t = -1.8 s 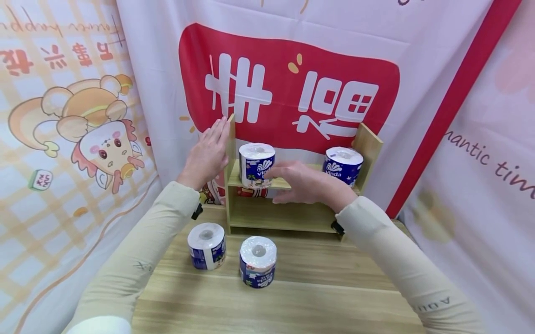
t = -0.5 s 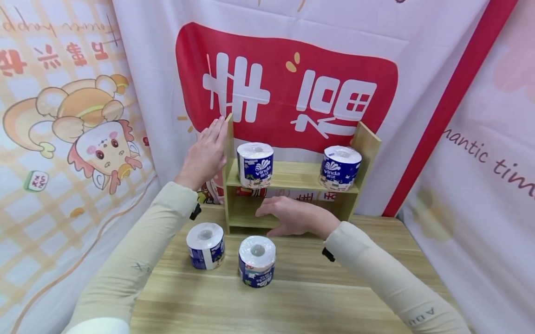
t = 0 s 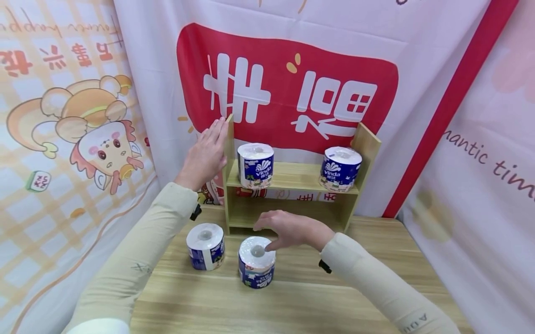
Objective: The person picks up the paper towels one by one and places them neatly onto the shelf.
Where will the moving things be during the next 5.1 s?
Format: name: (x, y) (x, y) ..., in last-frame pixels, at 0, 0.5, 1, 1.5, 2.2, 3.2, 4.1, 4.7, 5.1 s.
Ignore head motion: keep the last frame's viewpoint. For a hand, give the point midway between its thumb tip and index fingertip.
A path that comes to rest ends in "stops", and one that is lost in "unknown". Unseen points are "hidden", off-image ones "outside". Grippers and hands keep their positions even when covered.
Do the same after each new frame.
blue-wrapped paper roll: (257, 263) (257, 263) (257, 263) (256, 261) (256, 262) (256, 262) (261, 258) (269, 256) (278, 255)
right hand: (255, 241) (257, 252) (256, 259) (255, 263) (254, 265) (253, 265) (258, 261) (267, 257) (274, 256)

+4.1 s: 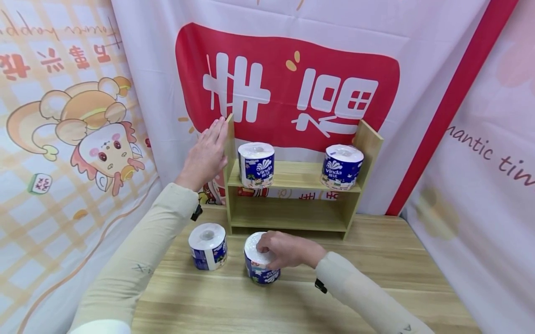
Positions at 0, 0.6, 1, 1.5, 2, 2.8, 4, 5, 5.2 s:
blue-wrapped paper roll: (262, 258) (271, 256) (280, 255) (289, 255) (299, 254) (311, 246) (312, 222) (312, 215) (313, 214)
right hand: (260, 261) (268, 257) (276, 256) (285, 255) (295, 254) (308, 246) (310, 222) (308, 216) (309, 215)

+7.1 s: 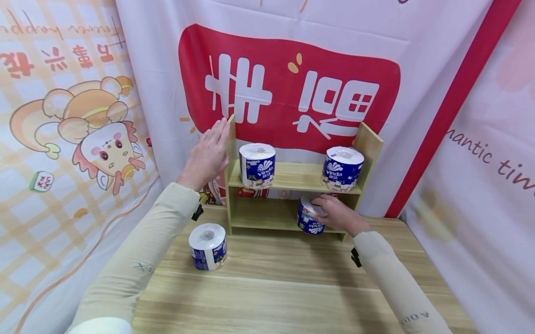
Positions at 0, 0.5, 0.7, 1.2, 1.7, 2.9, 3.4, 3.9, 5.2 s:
right hand: (309, 210) (310, 211) (311, 212) (313, 208) (318, 193) (364, 155) (363, 160) unknown

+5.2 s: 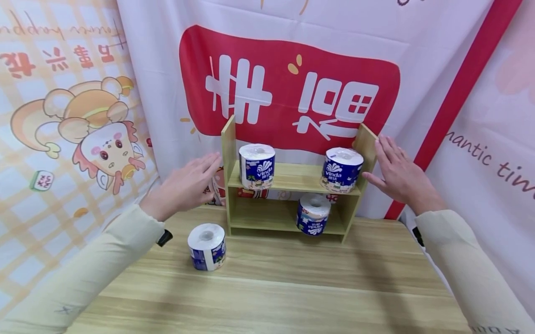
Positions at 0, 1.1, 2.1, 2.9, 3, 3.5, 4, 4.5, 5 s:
blue-wrapped paper roll with white seam: (206, 247) (206, 247) (206, 247) (209, 247) (209, 247) (209, 247) (209, 248) (211, 250) (216, 253)
left hand: (215, 177) (209, 239) (206, 244) (208, 246) (208, 246) (209, 246) (208, 247) (209, 250) (214, 254)

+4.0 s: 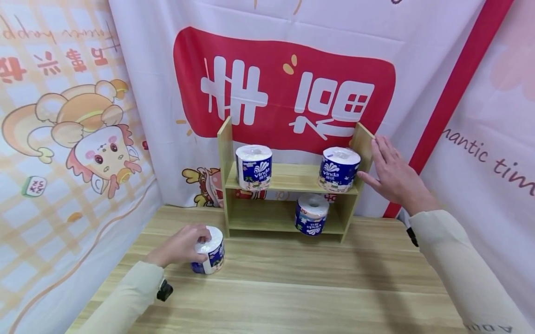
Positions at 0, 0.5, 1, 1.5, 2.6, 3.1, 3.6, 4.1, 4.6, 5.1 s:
blue-wrapped paper roll with white seam: (206, 250) (208, 253) (213, 256) (224, 253) (254, 237) (263, 231) (267, 222) (270, 217) (273, 213) (274, 213)
left hand: (206, 249) (207, 252) (211, 256) (220, 254) (251, 238) (261, 231) (266, 222) (270, 217) (272, 212) (273, 211)

